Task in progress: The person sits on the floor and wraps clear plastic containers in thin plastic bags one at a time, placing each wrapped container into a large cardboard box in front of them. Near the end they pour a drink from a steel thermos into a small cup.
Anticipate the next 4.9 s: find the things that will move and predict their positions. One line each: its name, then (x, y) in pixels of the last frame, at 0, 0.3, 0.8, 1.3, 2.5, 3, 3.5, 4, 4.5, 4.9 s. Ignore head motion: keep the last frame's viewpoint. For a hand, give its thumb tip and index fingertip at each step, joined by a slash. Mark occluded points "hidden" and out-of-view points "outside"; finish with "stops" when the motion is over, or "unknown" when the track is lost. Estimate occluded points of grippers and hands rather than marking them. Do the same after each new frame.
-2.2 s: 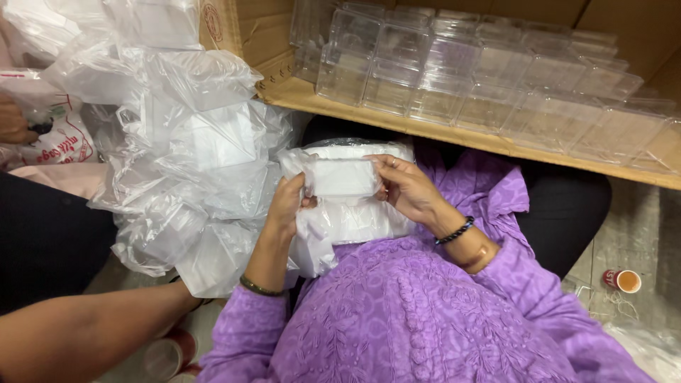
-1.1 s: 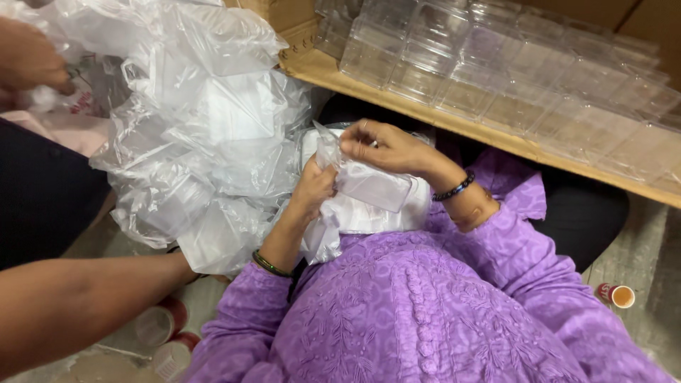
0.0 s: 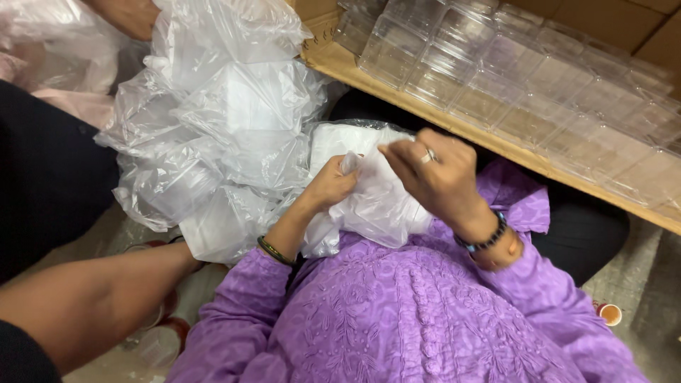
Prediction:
bunch of thin plastic bags: (325, 223) (328, 226) (329, 228) (322, 229) (332, 254) (207, 123) (372, 185) (473, 173) (472, 197) (475, 198)
clear plastic container: (378, 197) (378, 197) (403, 191) (379, 175) (417, 209) outside hidden hidden hidden hidden
thin translucent plastic bag: (381, 202) (397, 204) (406, 187) (384, 170) (431, 207) outside hidden hidden hidden hidden
left hand: (367, 170)/(376, 172) (374, 157)/(379, 162) (360, 158)/(368, 154) (334, 150)/(335, 141) (373, 202)/(384, 196) outside/(181, 11) (386, 93)/(402, 93) (483, 122)/(490, 131) (506, 159)/(499, 161) (513, 168)/(510, 155)
right hand: (380, 157)/(396, 157) (437, 205)/(429, 204) (414, 187)/(422, 159) (397, 167)/(400, 144) (395, 161)/(398, 164) outside unknown

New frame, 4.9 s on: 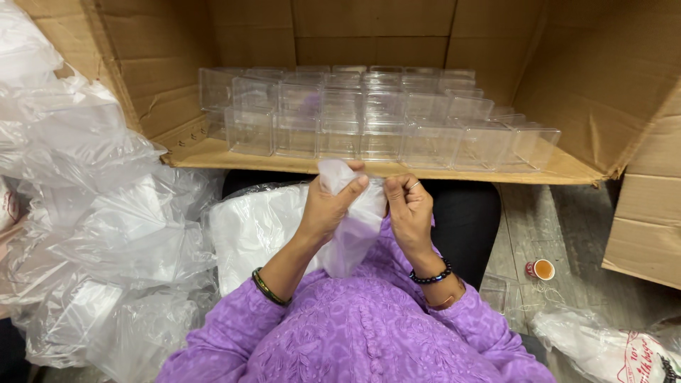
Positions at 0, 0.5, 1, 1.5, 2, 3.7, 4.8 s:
bunch of thin plastic bags: (349, 218) (352, 226) (340, 220) (380, 187) (320, 242) (325, 256) (386, 212)
clear plastic container: (425, 107) (425, 107) (425, 107) (429, 136) (374, 207) hidden hidden
thin translucent plastic bag: hidden hidden (393, 219) (420, 145) (381, 198) hidden hidden
left hand: (363, 184)/(359, 175) (370, 181)/(374, 185) (376, 174)/(381, 170) (401, 125)/(402, 138) (365, 185)/(374, 188) outside (410, 176)/(407, 175)
right hand: (390, 182)/(385, 189) (395, 176)/(389, 182) (440, 184)/(439, 174) (459, 134)/(457, 140) (401, 159)/(393, 155) (395, 194)/(393, 193) (425, 183)/(422, 179)

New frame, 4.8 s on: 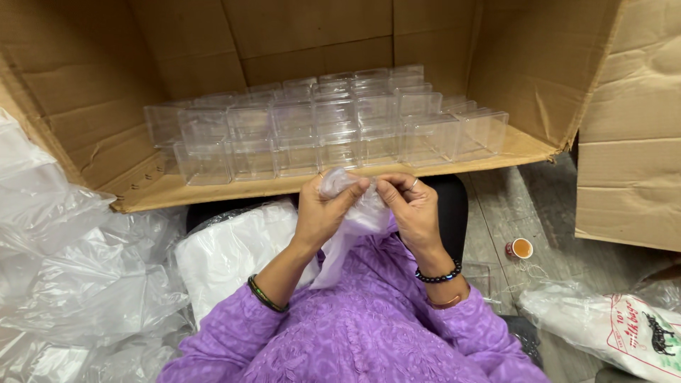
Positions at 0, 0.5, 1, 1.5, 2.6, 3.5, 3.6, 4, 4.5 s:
bunch of thin plastic bags: (349, 221) (348, 243) (382, 184) (361, 209) (36, 268) (73, 186) (199, 199) (286, 220) (318, 241)
clear plastic container: (419, 106) (419, 106) (425, 136) (402, 152) (19, 167) hidden hidden hidden hidden
thin translucent plastic bag: hidden (391, 217) (421, 147) (400, 155) (20, 163) hidden hidden hidden hidden
left hand: (365, 183)/(362, 183) (371, 185)/(368, 204) (406, 127)/(405, 125) (375, 137)/(382, 147) outside outside (152, 142)/(172, 123) (285, 178)/(287, 168) (313, 182)/(318, 188)
right hand: (383, 187)/(380, 184) (418, 180)/(415, 186) (455, 124)/(458, 127) (439, 138)/(436, 137) (358, 156)/(397, 115) (364, 150)/(390, 120) (329, 164)/(338, 135) (319, 176)/(317, 173) (341, 183)/(338, 190)

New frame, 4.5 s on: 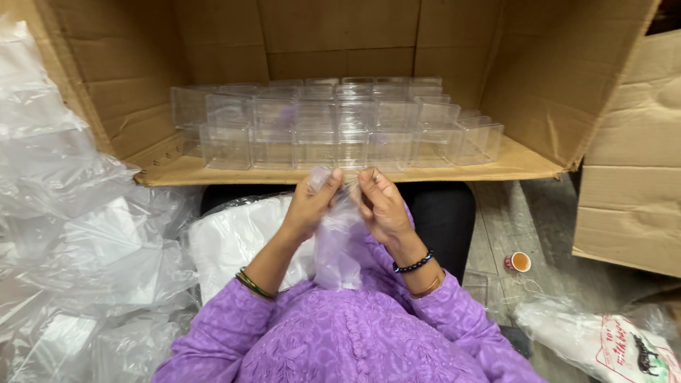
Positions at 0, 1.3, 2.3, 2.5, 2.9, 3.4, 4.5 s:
bunch of thin plastic bags: (338, 232) (313, 289) (247, 243) (255, 240) (253, 223) (271, 221) (233, 249)
left hand: (339, 174)/(342, 181) (342, 246)/(350, 238) (250, 196)/(270, 183) (255, 189)/(281, 187) (240, 176)/(255, 175) (240, 159)/(247, 146) (199, 190)/(212, 194)
right hand: (366, 177)/(362, 184) (335, 182)/(329, 190) (290, 231)/(279, 200) (309, 198)/(311, 181) (315, 192)/(311, 182) (327, 243)/(320, 232) (290, 170)/(289, 170)

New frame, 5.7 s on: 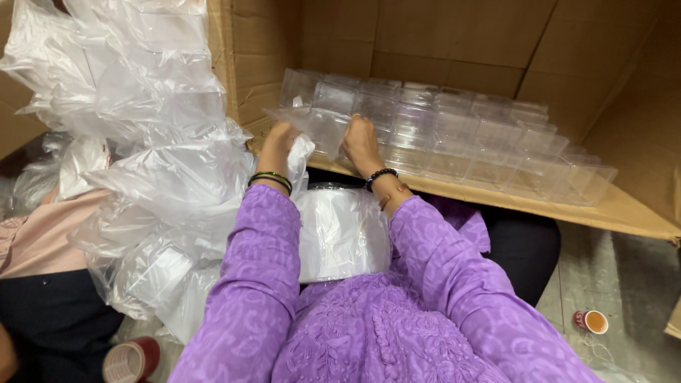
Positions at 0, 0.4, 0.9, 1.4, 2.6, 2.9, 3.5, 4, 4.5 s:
bunch of thin plastic bags: (298, 160) (297, 170) (310, 271) (309, 299) (235, 246) (229, 93) (263, 91) (288, 89) (248, 78)
clear plastic container: (322, 122) (322, 133) (329, 209) (370, 240) hidden hidden hidden hidden hidden
thin translucent plastic bag: (316, 128) (317, 138) (333, 214) (387, 234) hidden hidden hidden hidden hidden
left hand: (312, 101)/(318, 106) (309, 104)/(312, 108) (299, 189)/(308, 195) (339, 217)/(355, 234) (236, 226)/(214, 208) (246, 34)/(221, 29) unknown
right hand: (348, 111)/(348, 114) (357, 95)/(352, 104) (360, 194)/(354, 196) (357, 213)/(355, 209) (337, 185)/(334, 153) (358, 172)/(357, 168) (342, 177)/(340, 174) (405, 184)/(397, 177) (415, 179)/(419, 166)

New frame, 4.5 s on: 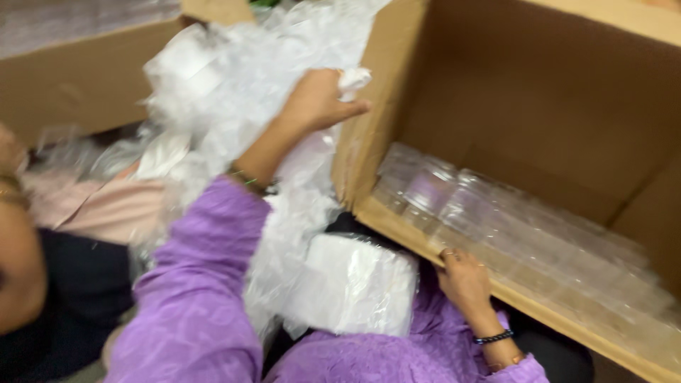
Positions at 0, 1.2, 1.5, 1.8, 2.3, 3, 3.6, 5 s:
bunch of thin plastic bags: (317, 144) outside (266, 340) (286, 299) (313, 243) (323, 153) (256, 177) (226, 295)
pile of bagged containers: (255, 128) (262, 179) (266, 159) (263, 151) (267, 120) (287, 85) (240, 184) (250, 182)
left hand: (363, 111)/(343, 92) (285, 324)/(267, 305) (281, 261)/(276, 258) (290, 238)/(290, 241) (309, 179)/(311, 187) (328, 127)/(324, 137) (280, 161)/(272, 160) (233, 282)/(202, 265)
right hand: (435, 266)/(442, 255) (293, 294)/(254, 279) (294, 247)/(270, 214) (290, 212)/(278, 166) (297, 149)/(295, 106) (319, 94)/(324, 83) (286, 149)/(292, 132) (274, 225)/(273, 226)

